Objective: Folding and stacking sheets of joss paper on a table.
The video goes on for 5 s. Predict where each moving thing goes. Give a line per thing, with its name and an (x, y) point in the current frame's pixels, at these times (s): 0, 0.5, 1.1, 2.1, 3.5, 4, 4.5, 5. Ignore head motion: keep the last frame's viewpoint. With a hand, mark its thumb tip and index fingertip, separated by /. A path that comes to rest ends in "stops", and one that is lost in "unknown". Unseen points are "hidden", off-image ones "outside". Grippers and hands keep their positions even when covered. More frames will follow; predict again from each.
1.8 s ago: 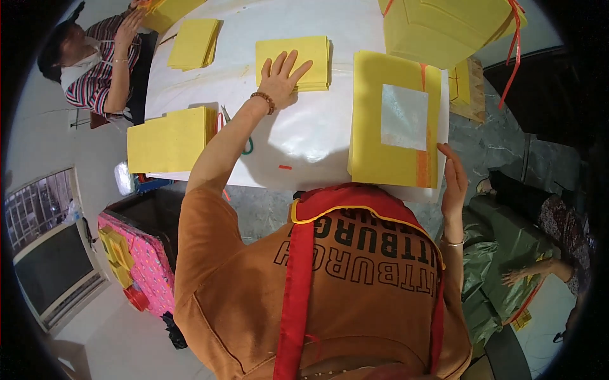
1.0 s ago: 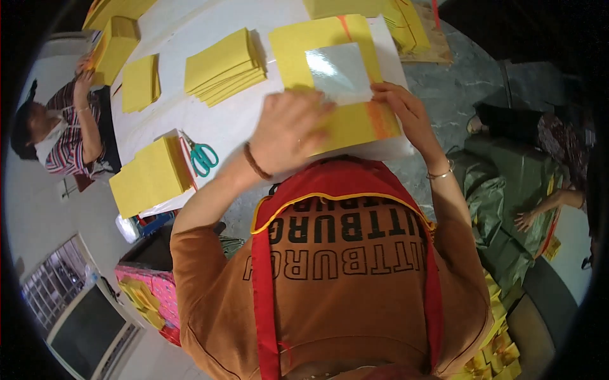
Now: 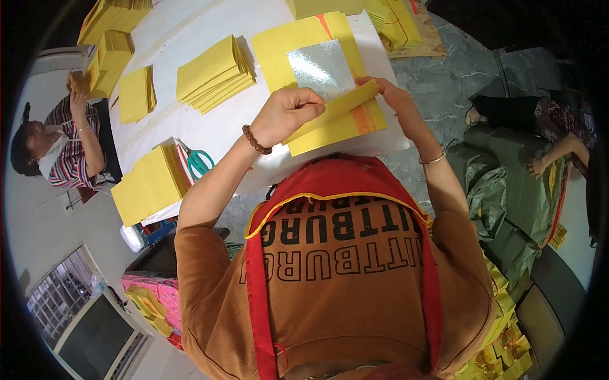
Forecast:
yellow joss paper with silver foil: (314, 70) (317, 79) (327, 88) (322, 89) (322, 91) (316, 84) (213, 69) (211, 67)
left hand: (320, 109)/(322, 111) (294, 120)/(308, 98) (297, 104)/(296, 102) (298, 95)/(292, 81) (345, 137)/(341, 93) (321, 108)/(337, 76) (218, 88)/(223, 65) (225, 93)/(220, 60)
right hand: (378, 93)/(362, 84) (368, 102)/(362, 90) (359, 108)/(353, 95) (352, 102)/(355, 70) (357, 149)/(351, 116) (392, 82)/(392, 57) (378, 95)/(374, 72) (376, 92)/(370, 75)

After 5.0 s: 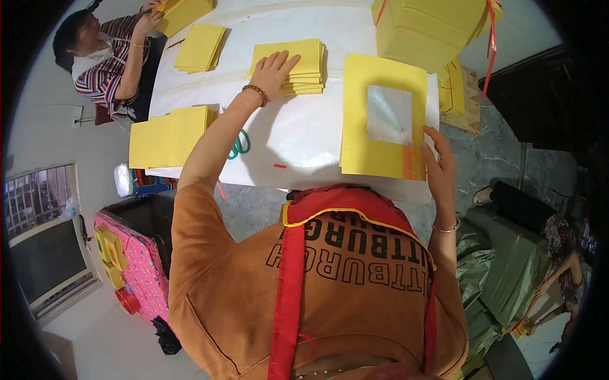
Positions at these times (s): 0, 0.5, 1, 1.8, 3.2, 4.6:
left hand: (287, 87)/(298, 56) (371, 160)/(388, 139) (384, 147)/(382, 143) (346, 136)/(368, 120) (350, 124)/(340, 88) (391, 147)/(404, 117)
right hand: (425, 145)/(425, 129) (430, 135)/(418, 135) (439, 131)/(418, 139) (413, 146)/(417, 139) (408, 141)/(414, 122) (395, 175)/(398, 152)

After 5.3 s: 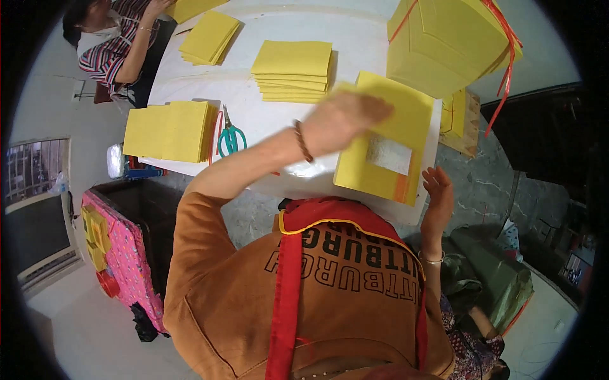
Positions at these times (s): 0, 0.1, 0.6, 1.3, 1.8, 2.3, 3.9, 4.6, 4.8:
yellow joss paper with silver foil: (373, 112) (345, 69) (298, 64) hidden hidden hidden hidden hidden hidden
stack of folded yellow joss paper: (292, 72) (292, 72) (292, 72) (301, 71) (302, 75) (260, 83) (296, 129) (296, 138) (296, 138)
left hand: (364, 123)/(390, 108) (319, 78)/(343, 60) (291, 83)/(308, 65) (286, 64)/(282, 72) (288, 65)/(291, 72) (239, 91)/(244, 72) (259, 139)/(275, 89) (275, 140)/(307, 106) (276, 143)/(309, 107)
right hand: (450, 185)/(437, 168) (448, 185)/(435, 169) (443, 179)/(430, 169) (320, 75)/(330, 63) (324, 78)/(336, 65) (271, 98)/(299, 71) (300, 166)/(343, 132) (293, 165)/(343, 127) (290, 166)/(339, 125)

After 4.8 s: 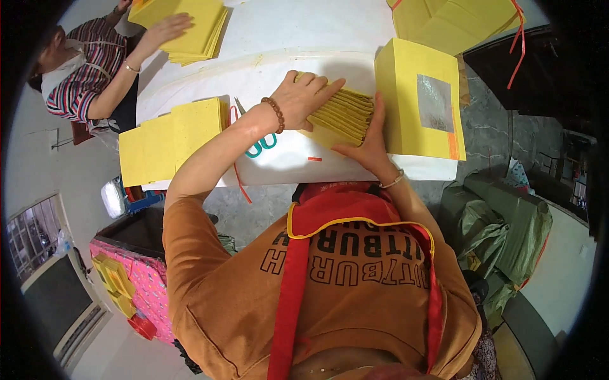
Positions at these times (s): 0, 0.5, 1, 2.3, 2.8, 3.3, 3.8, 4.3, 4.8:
stack of folded yellow joss paper: (335, 114) (319, 107) (309, 85) (336, 112) (334, 114) (331, 118) (333, 119) (329, 118) (329, 115)
left hand: (309, 124)/(343, 80) (297, 115)/(292, 50) (280, 106)/(257, 59) (319, 157)/(306, 93) (314, 108)/(302, 80) (300, 87)/(310, 81) (359, 105)/(355, 73) (337, 87)/(325, 60) (315, 168)/(284, 90)
right hand: (334, 146)/(379, 94) (335, 127)/(339, 78) (321, 111)/(342, 73) (329, 143)/(341, 115) (329, 144)/(345, 112) (329, 152)/(345, 112) (325, 148)/(342, 109) (327, 146)/(348, 100) (328, 145)/(340, 105)

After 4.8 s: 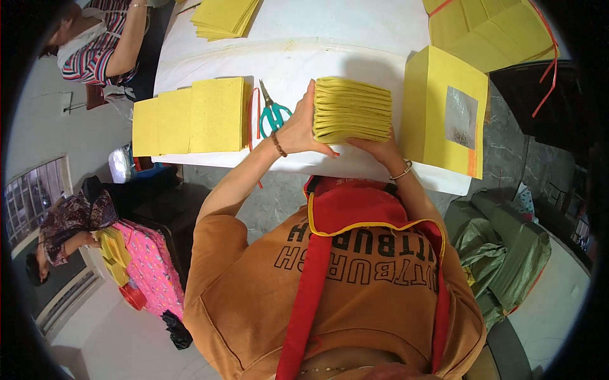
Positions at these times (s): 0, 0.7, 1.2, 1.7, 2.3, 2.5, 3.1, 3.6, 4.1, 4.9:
stack of folded yellow joss paper: (353, 111) (366, 103) (375, 118) (371, 118) (365, 121) (364, 125) (355, 108) (349, 105) (322, 86) (341, 84)
left hand: (332, 163)/(312, 79) (351, 124)/(334, 77) (350, 113)/(338, 88) (354, 118)/(337, 85) (355, 127)/(336, 85) (352, 129)/(344, 87) (355, 148)/(297, 73) (347, 133)/(319, 88) (287, 80)/(314, 72) (262, 110)/(270, 58)
right hand: (347, 141)/(365, 102) (372, 121)/(366, 102) (385, 122)/(361, 108) (379, 113)/(355, 102) (373, 116)/(352, 107) (371, 123)/(350, 110) (350, 138)/(354, 103) (345, 136)/(356, 102) (387, 109)/(357, 89) (357, 126)/(389, 83)

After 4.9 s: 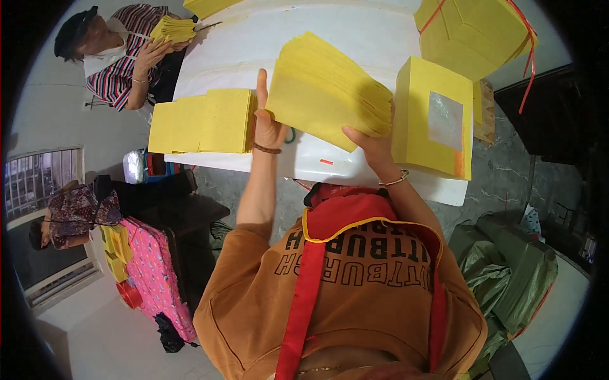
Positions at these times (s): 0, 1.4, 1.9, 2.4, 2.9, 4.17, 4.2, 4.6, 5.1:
stack of folded yellow joss paper: (328, 92) (332, 101) (351, 13) outside outside outside outside outside hidden
left hand: (259, 110)/(272, 72) (311, 124)/(313, 96) (326, 28)/(325, 19) outside outside outside outside outside/(332, 4) (399, 93)/(389, 76)
right hand: (343, 129)/(374, 92) (344, 131)/(369, 109) (372, 17)/(368, 14) outside outside outside outside (413, 5)/(402, 3) (471, 134)/(465, 119)

